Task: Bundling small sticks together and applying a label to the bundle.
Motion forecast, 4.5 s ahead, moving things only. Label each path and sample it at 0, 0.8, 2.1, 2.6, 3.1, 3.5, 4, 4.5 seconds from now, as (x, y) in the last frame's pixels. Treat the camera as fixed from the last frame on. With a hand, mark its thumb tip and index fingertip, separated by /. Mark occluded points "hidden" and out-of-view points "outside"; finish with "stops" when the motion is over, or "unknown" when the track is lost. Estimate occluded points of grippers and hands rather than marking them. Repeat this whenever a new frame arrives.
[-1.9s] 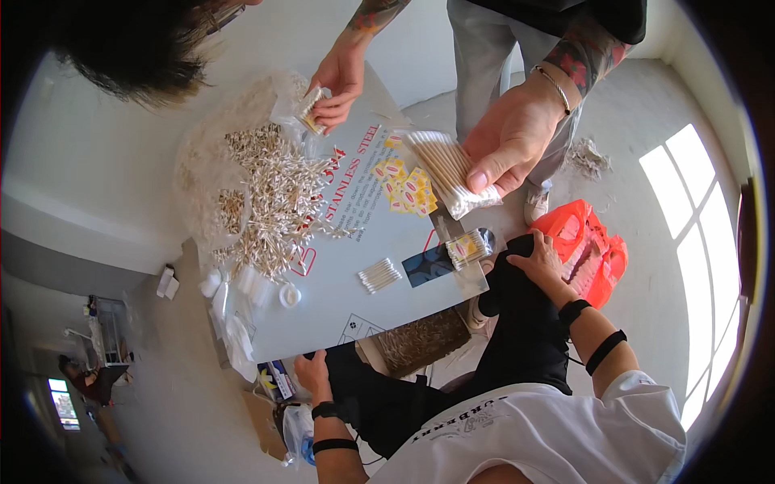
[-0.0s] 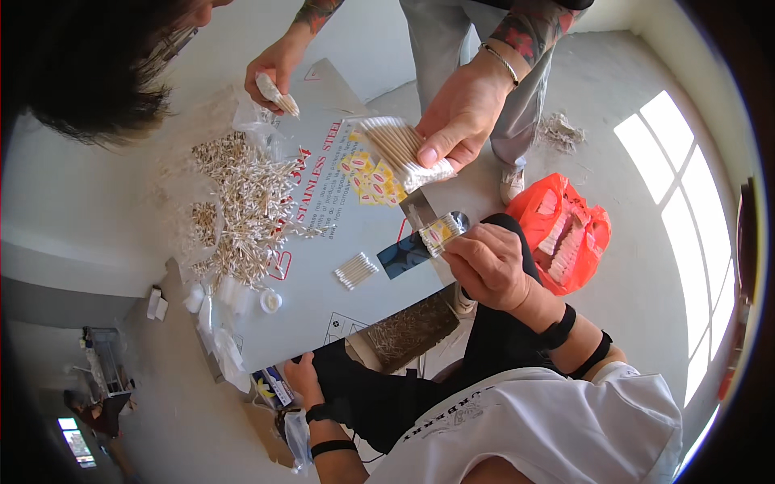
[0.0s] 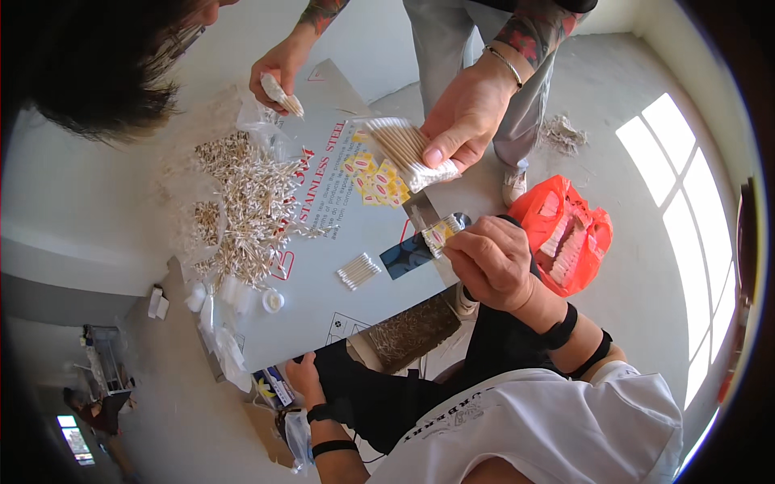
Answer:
left hand: (310, 353)/(296, 353) (312, 353)/(300, 356) (310, 354)/(297, 353) (310, 355)/(297, 354) (308, 351)/(297, 349) (308, 346)/(297, 348) (306, 347)/(296, 349) (387, 278)/(349, 256)
right hand: (451, 256)/(454, 245) (371, 277)/(343, 219) (413, 282)/(407, 265) (404, 289)/(396, 273) (436, 291)/(434, 286) (437, 290)/(432, 282) (440, 290)/(433, 281) (430, 287)/(434, 285)

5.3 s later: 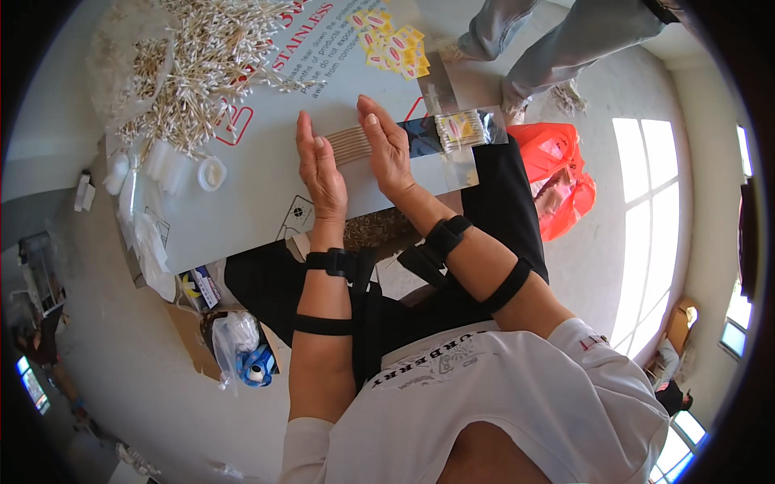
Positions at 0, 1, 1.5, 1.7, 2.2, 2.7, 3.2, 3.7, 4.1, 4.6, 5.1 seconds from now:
left hand: (315, 137)/(301, 114) (372, 169)/(341, 131) stops
right hand: (368, 115)/(361, 98) (341, 100)/(345, 97) (365, 112)/(368, 107) (379, 144)/(380, 139) (375, 150)/(375, 143) (374, 145)/(374, 139) (372, 140)/(372, 134) (368, 130)/(370, 123) (319, 88)/(320, 79) (300, 88)/(305, 83) (349, 105)/(348, 103)

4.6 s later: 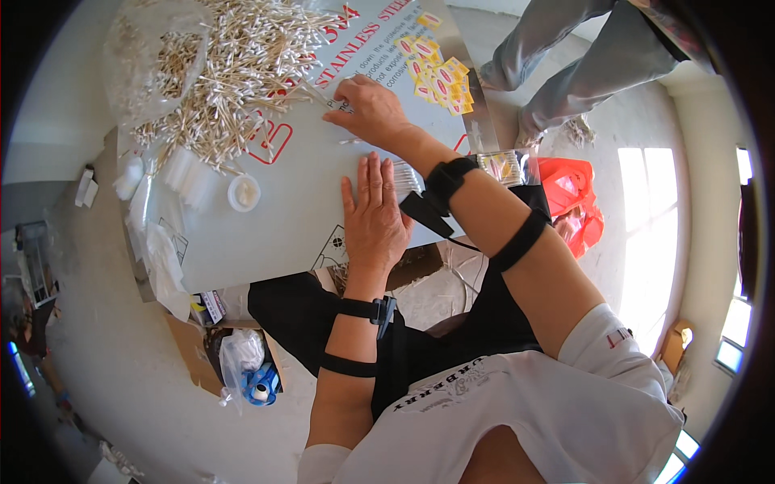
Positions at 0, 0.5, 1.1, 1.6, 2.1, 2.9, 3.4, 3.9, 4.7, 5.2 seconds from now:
left hand: (404, 204)/(385, 161) (409, 201)/(379, 159) (364, 152)/(354, 125) (406, 186)/(383, 146) (376, 166)/(352, 137) unknown
right hand: (338, 109)/(343, 104) (387, 133)/(386, 130) (407, 140)/(402, 124) (424, 141)/(412, 126) (410, 144)/(403, 125) (423, 191)/(422, 184) (416, 199)/(417, 165) (395, 205)/(391, 168) (419, 189)/(417, 179) (410, 178)/(418, 176)

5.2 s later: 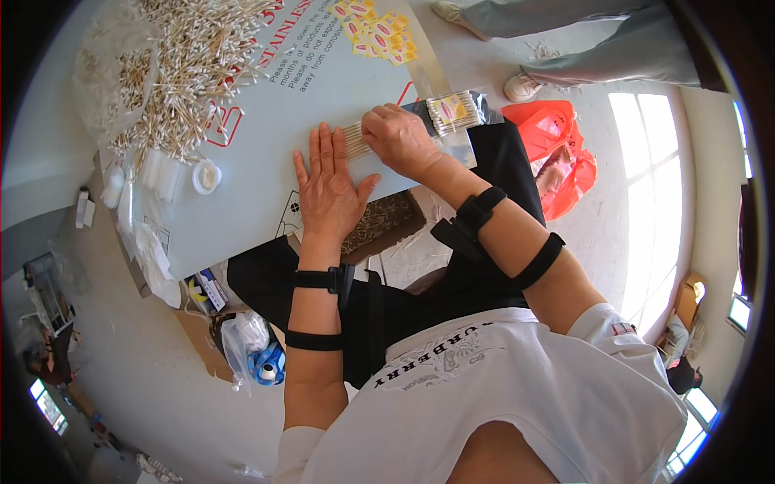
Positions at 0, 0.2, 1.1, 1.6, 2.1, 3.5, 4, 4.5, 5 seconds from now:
right hand: (365, 137)/(371, 133) (369, 138)/(375, 136) (371, 141)/(370, 136) (370, 145)/(374, 140) (373, 153)/(376, 144) (365, 157)/(351, 126) (369, 146)/(357, 124) (364, 158)/(351, 128) (365, 157)/(353, 128)

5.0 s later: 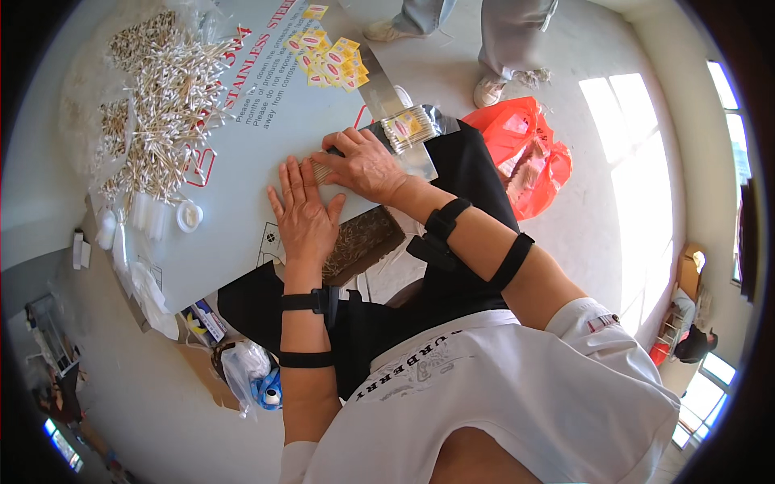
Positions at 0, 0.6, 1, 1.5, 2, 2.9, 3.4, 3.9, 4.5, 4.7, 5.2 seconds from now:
row of cotton swabs: (320, 171) (350, 153) (381, 139) (380, 139) (378, 141) (392, 140) (403, 133) (405, 136) (419, 128) stops
left hand: (340, 195)/(304, 160) (370, 179)/(335, 141) (402, 168)/(368, 128) (393, 152)/(355, 119) (349, 134)/(328, 113) unknown
right hand: (332, 182)/(318, 155) (400, 147)/(399, 105) (398, 148)/(396, 107) (440, 98)/(439, 89) (417, 103)/(402, 111) (422, 105)/(400, 114) (424, 105)/(401, 113) (429, 102)/(407, 109) (438, 102)/(426, 115) (443, 100)/(429, 114) (449, 105)/(432, 113)

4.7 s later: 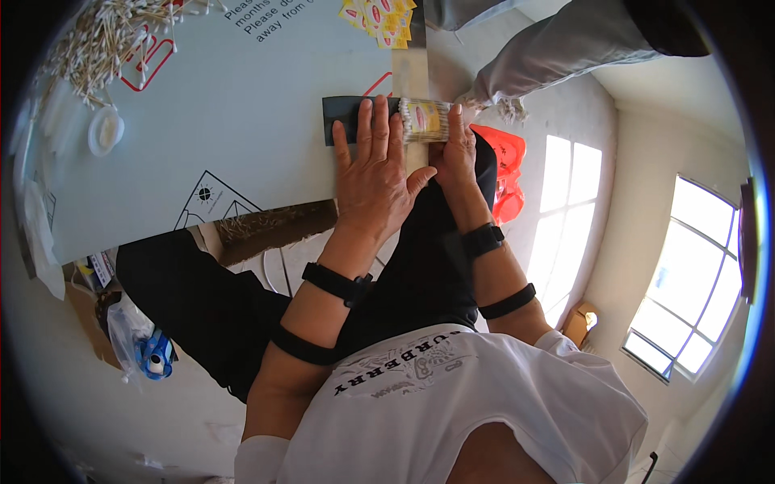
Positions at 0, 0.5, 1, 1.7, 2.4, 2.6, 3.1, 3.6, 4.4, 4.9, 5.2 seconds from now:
row of cotton swabs: (424, 120) (424, 121) (401, 118) (398, 117) (406, 118) (410, 119) stops
clear swab packet with yellow label: (426, 120) (427, 121) (405, 118) (400, 117) (409, 118) (414, 119) stops
left hand: (429, 170)/(394, 112) (434, 167)/(415, 104) (402, 155)/(368, 96) (396, 153)/(368, 94) (407, 154)/(374, 101) (405, 161)/(385, 103) (416, 171)/(414, 114) (411, 162)/(410, 106) (403, 169)/(410, 119) (398, 164)/(412, 117) (394, 163)/(412, 119)
right hand: (460, 107)/(434, 112) (459, 113)/(436, 111) (430, 119)/(430, 130) (425, 111)/(416, 118) (417, 109)/(412, 107) (418, 119)/(421, 102) (417, 120)/(424, 106) (425, 122)/(426, 110) (419, 118)/(421, 111) (415, 123)/(420, 115) (412, 122)/(420, 114)

